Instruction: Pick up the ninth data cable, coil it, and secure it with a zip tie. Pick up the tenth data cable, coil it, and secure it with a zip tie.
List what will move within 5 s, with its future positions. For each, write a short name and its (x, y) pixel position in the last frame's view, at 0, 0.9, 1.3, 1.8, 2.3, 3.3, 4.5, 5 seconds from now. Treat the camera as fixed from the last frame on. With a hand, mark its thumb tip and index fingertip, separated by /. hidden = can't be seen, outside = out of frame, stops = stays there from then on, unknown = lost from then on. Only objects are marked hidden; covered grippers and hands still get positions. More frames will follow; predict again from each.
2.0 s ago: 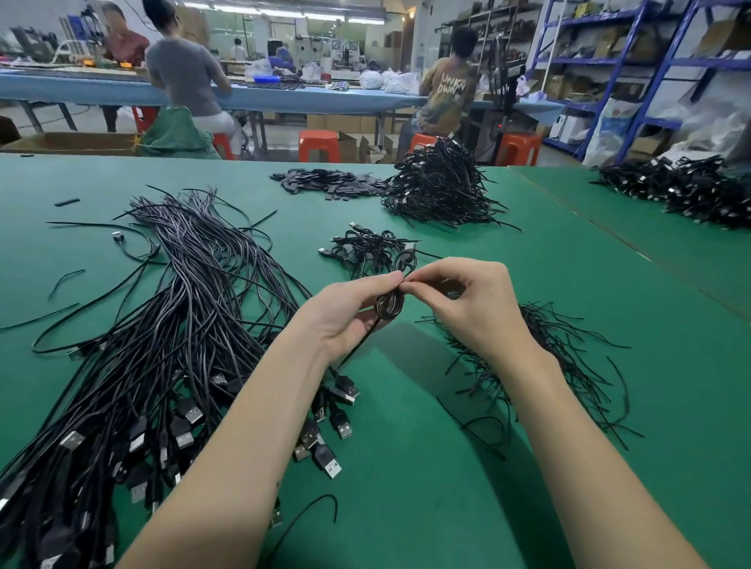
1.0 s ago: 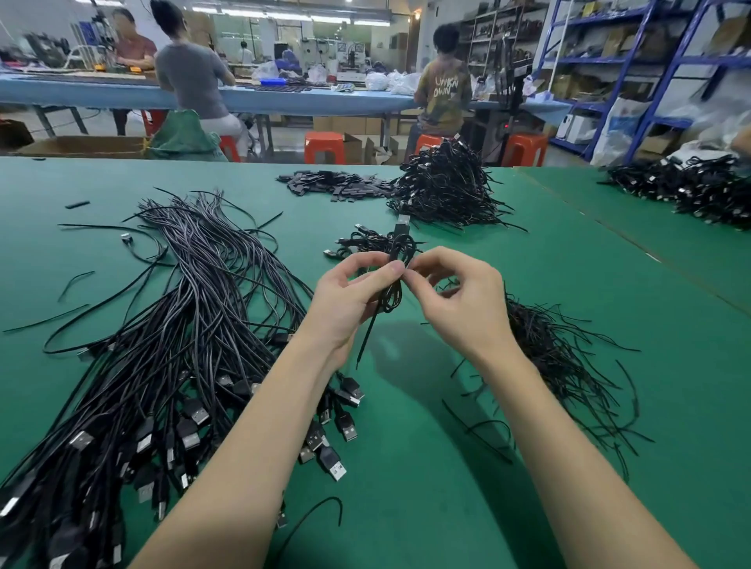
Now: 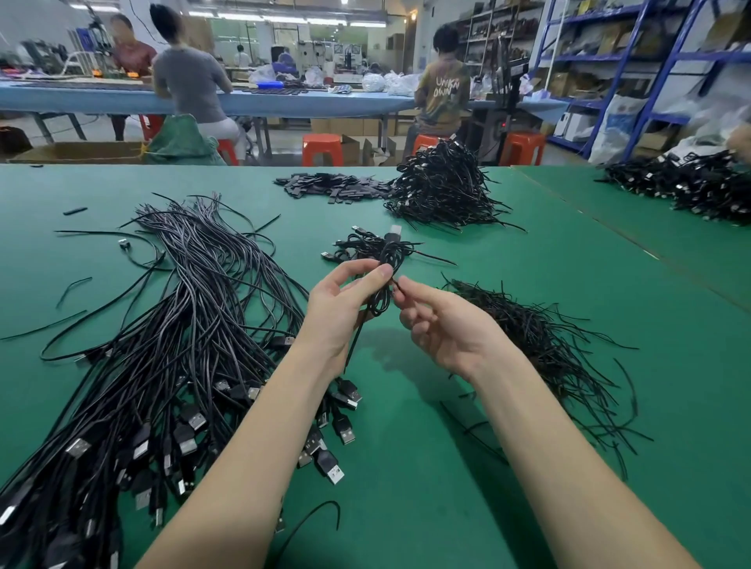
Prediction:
black USB data cable: (384, 277) (378, 283) (380, 287) (375, 263) (380, 252) hidden hidden hidden
black USB data cable: hidden hidden hidden hidden hidden (391, 322) (395, 291) (408, 314)
left hand: (392, 270)/(385, 266) (383, 274)/(381, 274) (385, 278)/(383, 279) (372, 262)/(363, 257) (384, 254)/(362, 231) (397, 291)/(395, 330) (367, 216)/(381, 227) (379, 230)/(401, 263)
right hand: (392, 284)/(394, 291) (395, 299)/(399, 289) (398, 292)/(399, 298) (379, 310)/(382, 327) (383, 322)/(385, 344) (398, 319)/(396, 324) (370, 338)/(373, 369) (435, 311)/(435, 306)

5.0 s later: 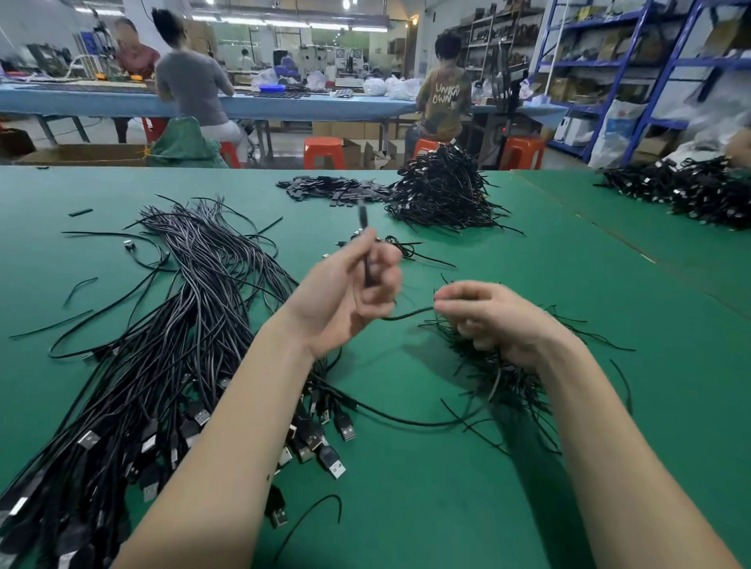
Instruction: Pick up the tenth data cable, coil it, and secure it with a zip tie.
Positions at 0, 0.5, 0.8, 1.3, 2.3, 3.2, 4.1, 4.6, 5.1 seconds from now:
black USB data cable: (407, 314) (371, 284) (381, 311) (353, 262) (378, 281) (408, 271) (404, 277) (401, 276) (400, 295)
short black tie: hidden hidden hidden hidden hidden hidden (455, 365) (448, 251) (401, 283)
left hand: (379, 233)/(401, 264) (362, 230)/(419, 227) (404, 270)/(442, 311) (335, 224)/(382, 211) (368, 238)/(383, 255) (414, 280)/(420, 292) (393, 284)/(389, 289) stops
right hand: (434, 312)/(433, 307) (404, 357)/(391, 355) (425, 311)/(426, 296) (392, 337)/(399, 327) (412, 335)/(401, 344) (415, 263)/(411, 256) (458, 365)/(455, 359) (450, 251)/(453, 242) (407, 281)/(401, 279)

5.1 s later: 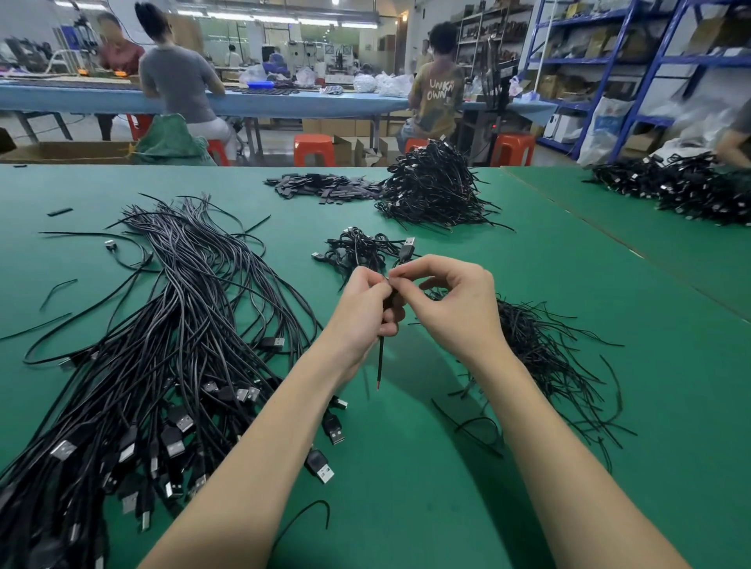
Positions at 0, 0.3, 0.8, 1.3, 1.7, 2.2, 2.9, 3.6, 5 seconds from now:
black USB data cable: (391, 293) (384, 288) (420, 311) (415, 328) (383, 307) (388, 298) (394, 278) (391, 280) (388, 273)
short black tie: (391, 282) (389, 279) (424, 302) (404, 307) (392, 295) (396, 285) stops
left hand: (386, 287)/(381, 285) (375, 282)/(375, 282) (421, 304)/(407, 309) (402, 320)/(396, 322) (391, 302)/(391, 300) (393, 284)/(393, 283) (396, 281)/(394, 273) (393, 282)/(391, 275) (389, 280)/(386, 273)
right hand: (398, 280)/(391, 277) (397, 280)/(394, 277) (434, 320)/(429, 314) (405, 308)/(403, 311) (400, 301)/(396, 302) (401, 281)/(402, 286) (407, 281)/(406, 282) (402, 276)/(404, 287) (402, 284)/(394, 287)

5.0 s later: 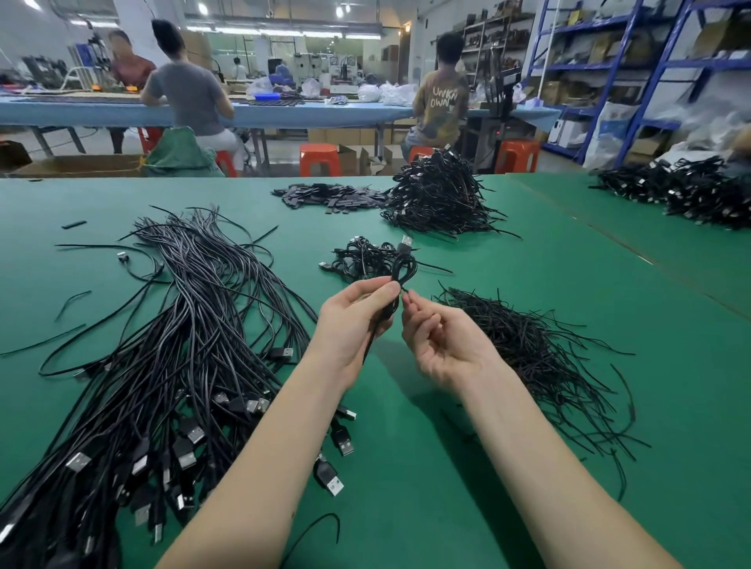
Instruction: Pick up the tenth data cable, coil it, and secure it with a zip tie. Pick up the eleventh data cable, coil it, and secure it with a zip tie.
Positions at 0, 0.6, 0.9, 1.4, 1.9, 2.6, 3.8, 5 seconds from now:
black USB data cable: (395, 284) (354, 262) (360, 260) hidden hidden hidden hidden hidden
black USB data cable: hidden hidden hidden (338, 382) (437, 361) (395, 323) (386, 314) (363, 303)
left hand: (396, 290)/(393, 284) (349, 259)/(341, 257) (350, 252)/(352, 257) (341, 285)/(361, 305) (346, 272)/(368, 315) (338, 239)/(334, 265) (394, 277)/(420, 300) (350, 265)/(363, 272)
right hand: (409, 294)/(402, 297) (380, 328)/(376, 352) (381, 332)/(376, 355) (343, 375)/(345, 367) (415, 262)/(414, 277) (415, 335)/(416, 357) (406, 278)/(408, 265) (405, 349)/(394, 353)

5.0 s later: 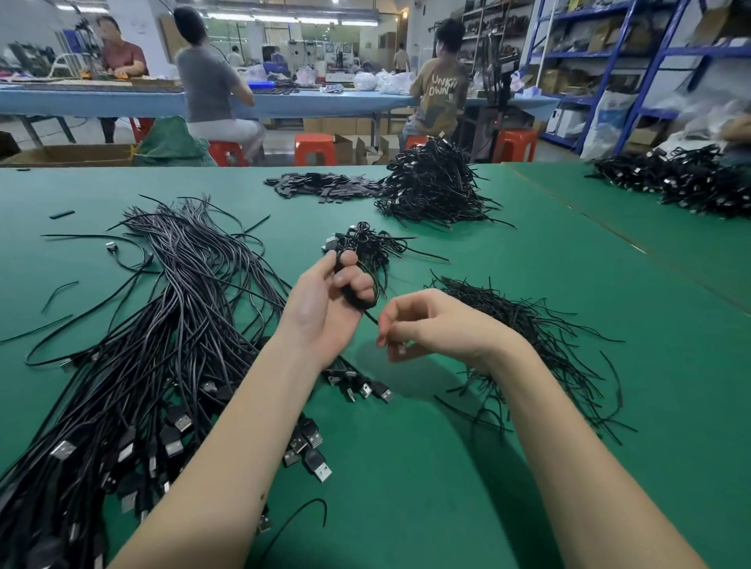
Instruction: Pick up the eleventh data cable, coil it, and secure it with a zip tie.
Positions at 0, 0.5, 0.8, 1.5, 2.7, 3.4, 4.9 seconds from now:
black USB data cable: (352, 291) (387, 283) (382, 272) (393, 277) (377, 282) (380, 292) (373, 288)
short black tie: hidden hidden hidden hidden (450, 271) (385, 282) (390, 285)
left hand: (339, 253)/(352, 259) (380, 266)/(387, 283) (380, 278)/(388, 286) (384, 276)/(384, 282) (364, 287)/(363, 287) (374, 273)/(378, 278) (392, 289)/(389, 282)
right hand: (395, 337)/(383, 341) (398, 276)/(397, 269) (394, 275)/(395, 266) (423, 256)/(423, 271) (450, 257)/(451, 257) (399, 281)/(394, 278) (402, 291)/(396, 287)

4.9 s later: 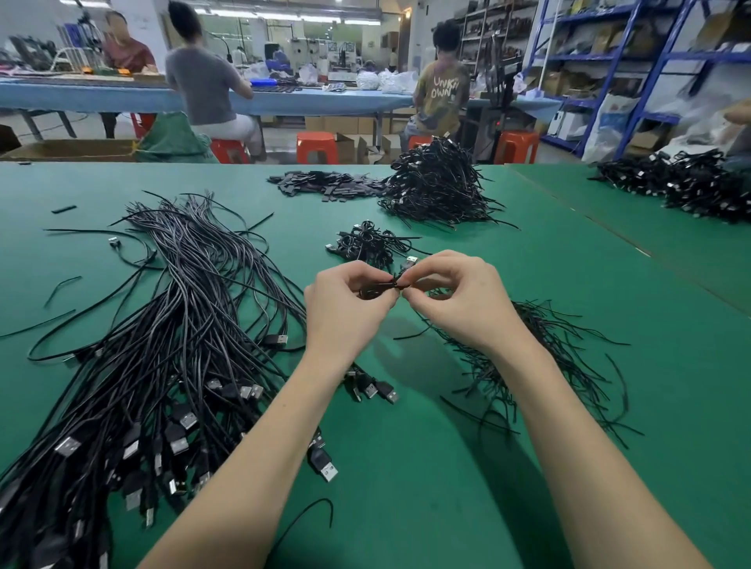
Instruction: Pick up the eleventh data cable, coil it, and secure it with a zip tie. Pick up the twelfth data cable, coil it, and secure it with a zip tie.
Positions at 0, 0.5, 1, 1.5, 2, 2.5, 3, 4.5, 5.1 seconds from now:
black USB data cable: (380, 287) (383, 279) (397, 268) (375, 274) (390, 275) (378, 276) (368, 282) (358, 288) (350, 254)
short black tie: (397, 285) (394, 274) (405, 272) (382, 273) (400, 276) (388, 273) (380, 283) (368, 288) hidden
left hand: (399, 289)/(396, 282) (390, 284)/(394, 277) (404, 280)/(402, 259) (386, 274)/(383, 267) (396, 282)/(401, 267) (387, 281)/(388, 268) (380, 284)/(378, 280) (367, 285)/(369, 293) (356, 248)/(344, 250)
right hand: (409, 291)/(402, 287) (398, 275)/(397, 278) (401, 280)/(404, 279) (391, 279)/(397, 254) (402, 280)/(409, 286) (397, 274)/(399, 285) (384, 301)/(385, 283) (369, 296)/(371, 286) (392, 328)/(396, 338)

